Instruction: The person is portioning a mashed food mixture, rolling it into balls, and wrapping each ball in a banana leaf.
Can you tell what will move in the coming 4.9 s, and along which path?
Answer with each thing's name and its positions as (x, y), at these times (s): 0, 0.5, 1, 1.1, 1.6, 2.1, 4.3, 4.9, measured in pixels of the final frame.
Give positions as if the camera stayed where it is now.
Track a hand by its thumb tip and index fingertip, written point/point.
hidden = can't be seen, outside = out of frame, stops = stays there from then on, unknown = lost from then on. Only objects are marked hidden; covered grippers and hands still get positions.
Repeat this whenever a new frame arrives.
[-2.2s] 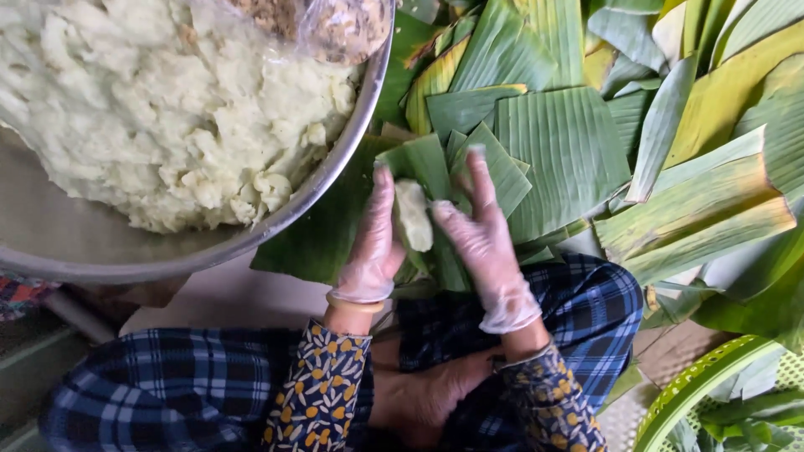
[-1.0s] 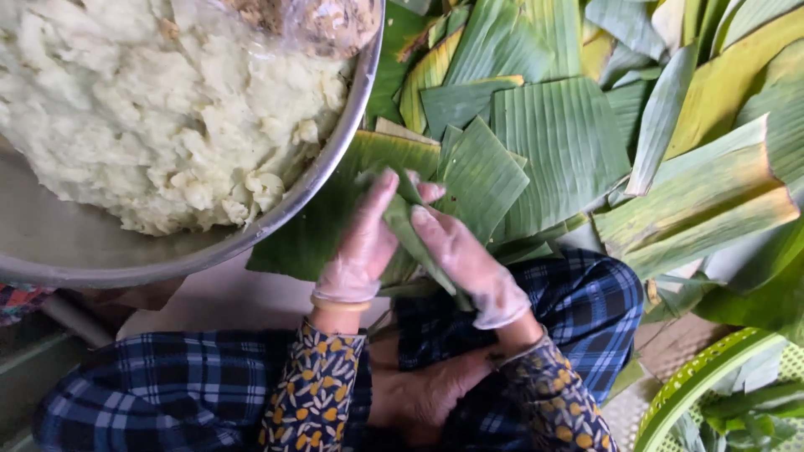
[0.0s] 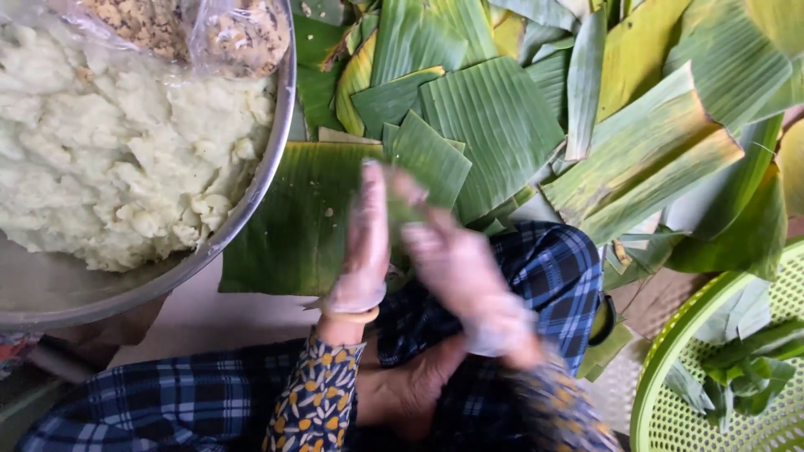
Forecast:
small square banana leaf piece: (430, 161) (405, 161) (340, 211) (353, 204) (353, 204) hidden hidden hidden
large square banana leaf wrapper: hidden (432, 217) (419, 216) (423, 220) (374, 216) (386, 192) (93, 219) (93, 219)
left hand: (363, 168)/(398, 180) (385, 153)/(377, 148) (341, 189)/(304, 149) (383, 189)/(349, 149) (361, 183)/(344, 182) (325, 161)/(304, 136) (384, 245)/(383, 235) (86, 262)/(79, 245)
right hand: (437, 245)/(440, 226) (665, 283)/(675, 263) (446, 184)/(447, 173) (450, 199)/(449, 187) (408, 223)/(410, 219) (418, 167)/(436, 152) (181, 259)/(200, 239) (220, 208)/(202, 165)

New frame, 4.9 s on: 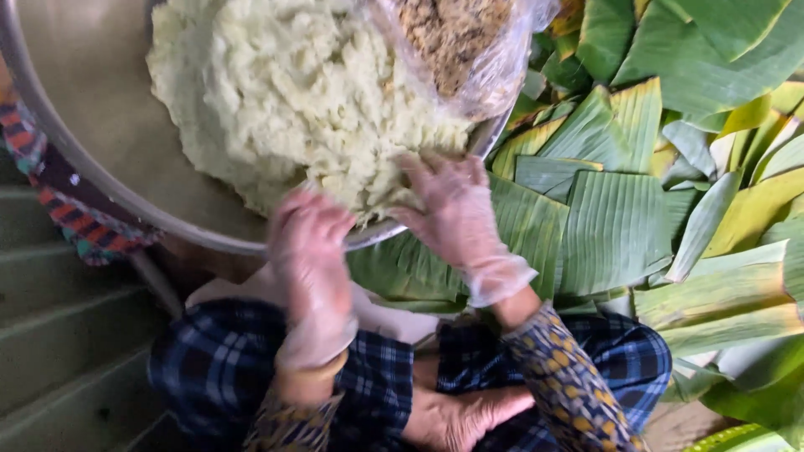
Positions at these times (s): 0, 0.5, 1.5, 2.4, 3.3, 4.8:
pale mash ball: hidden (405, 198) (377, 198) (391, 215) (395, 180) (382, 191)
left hand: (311, 212)/(309, 196) (344, 156)/(381, 129) (348, 163)/(350, 131) (376, 176)/(381, 171) (352, 159)/(383, 132) (358, 165)/(356, 139)
right hand: (387, 203)/(395, 164) (395, 206)/(393, 179) (388, 209)/(381, 178) (411, 42)/(417, 54) (418, 124)/(407, 130) (408, 208)/(419, 170)

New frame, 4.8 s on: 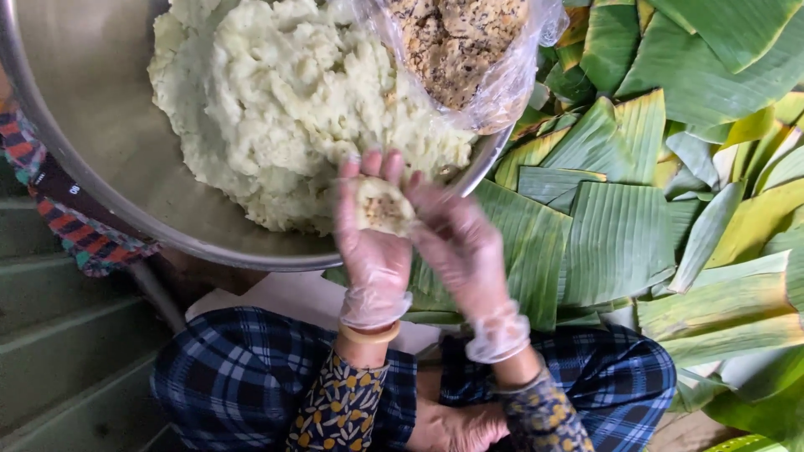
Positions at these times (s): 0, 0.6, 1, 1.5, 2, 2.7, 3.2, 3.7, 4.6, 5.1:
large square banana leaf wrapper: (518, 249) (518, 249) (518, 249) (518, 249) (518, 249) (552, 253) (553, 249) (545, 279) (493, 280) (535, 296)
pale mash ball: (381, 207) (382, 217) (343, 212) (375, 213) (475, 283) (513, 248) hidden hidden hidden (483, 290)
left hand: (356, 181)/(354, 153) (378, 194)/(360, 160) (306, 189)/(307, 170) (345, 195)/(355, 162) (456, 226)/(475, 190) (490, 235)/(481, 232) (458, 213)/(471, 217) (479, 233)/(491, 231) (440, 212)/(461, 216) (489, 227)/(504, 244)
right hand: (408, 224)/(419, 185) (417, 216)/(411, 204) (392, 198)/(393, 189) (407, 222)/(408, 186) (483, 272)/(483, 247) (519, 229)/(519, 225) (470, 263)/(477, 223) (472, 290)/(480, 246) (434, 231)/(429, 228) (481, 274)/(482, 267)

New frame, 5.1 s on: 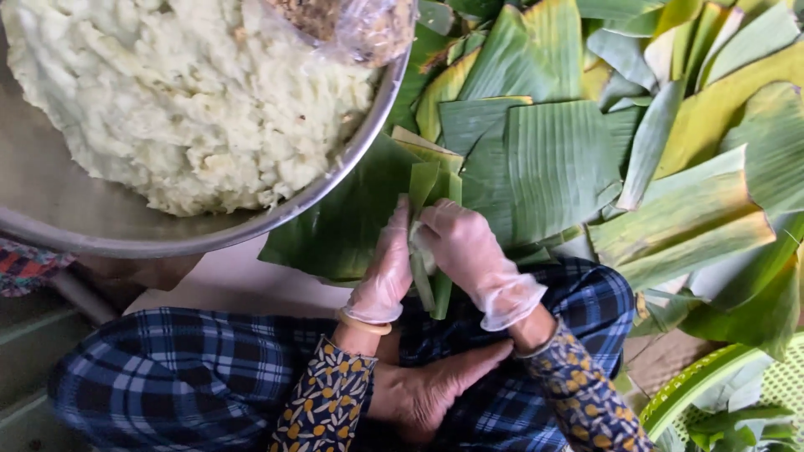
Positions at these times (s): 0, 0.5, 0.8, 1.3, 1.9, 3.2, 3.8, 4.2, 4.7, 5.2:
large square banana leaf wrapper: (433, 239) (432, 236) (402, 207) (411, 205) (425, 219) (416, 240) (401, 235) (399, 235) (426, 231) (427, 211)
pale mash ball: (421, 247) (421, 247) (419, 244) (414, 238) (409, 230) hidden hidden hidden (409, 241) hidden
left hand: (407, 177)/(433, 194) (409, 176)/(436, 196) (372, 187)/(391, 194) (389, 180)/(412, 190) (385, 185)/(405, 198) (416, 194)/(429, 190) (378, 186)/(418, 215) (378, 186)/(410, 220) (393, 186)/(395, 196) (423, 195)/(405, 173)
right hand: (421, 231)/(422, 224) (420, 227)/(419, 219) (413, 282)/(393, 238) (409, 254)/(402, 217) (413, 254)/(465, 191) (414, 257)/(417, 232) (401, 247)/(405, 227) (396, 248)/(406, 229) (442, 225)/(444, 224) (418, 225)/(431, 199)

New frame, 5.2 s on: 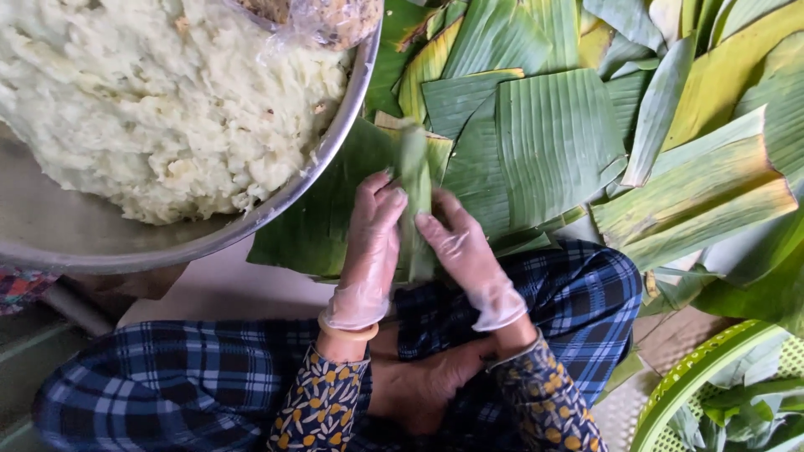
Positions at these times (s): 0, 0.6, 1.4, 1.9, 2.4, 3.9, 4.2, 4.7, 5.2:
large square banana leaf wrapper: (415, 203) (406, 210) (385, 235) (377, 232) (396, 246) hidden hidden hidden hidden
pale mash ball: hidden hidden hidden hidden hidden hidden (250, 198) (285, 220) (257, 160)
left hand: (407, 187)/(390, 163) (402, 186)/(397, 169) (368, 193)/(412, 200) (366, 194)/(410, 206) (373, 192)/(403, 236) (379, 230)/(359, 204) (333, 203)/(327, 187) (323, 194)/(326, 193) (230, 126)/(226, 114)
right hand: (409, 217)/(422, 188) (400, 234)/(418, 196) (387, 245)/(390, 220) (383, 238)/(384, 218) (394, 256)/(409, 233) (272, 192)/(263, 135) (227, 199)/(237, 196) (64, 112)/(105, 114) (276, 176)/(272, 151)

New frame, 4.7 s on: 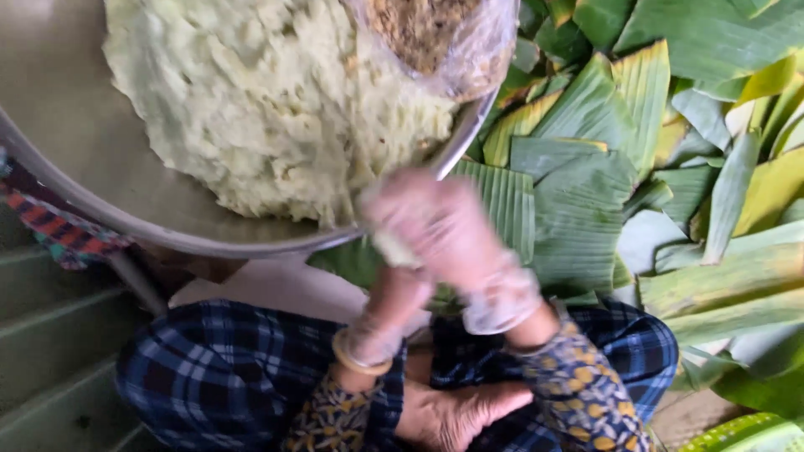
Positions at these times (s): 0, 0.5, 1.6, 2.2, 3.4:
pale mash ball: (392, 244) (357, 180) (377, 170) (381, 180) (383, 178)
left hand: (398, 217)/(402, 217) (350, 149)/(347, 138) (369, 154)/(364, 136) (358, 151)/(357, 114) (375, 141)/(370, 122)
right hand: (245, 124)/(267, 127) (362, 195)/(366, 172) (412, 108)/(399, 65) (377, 179)/(382, 135) (377, 172)/(362, 176)

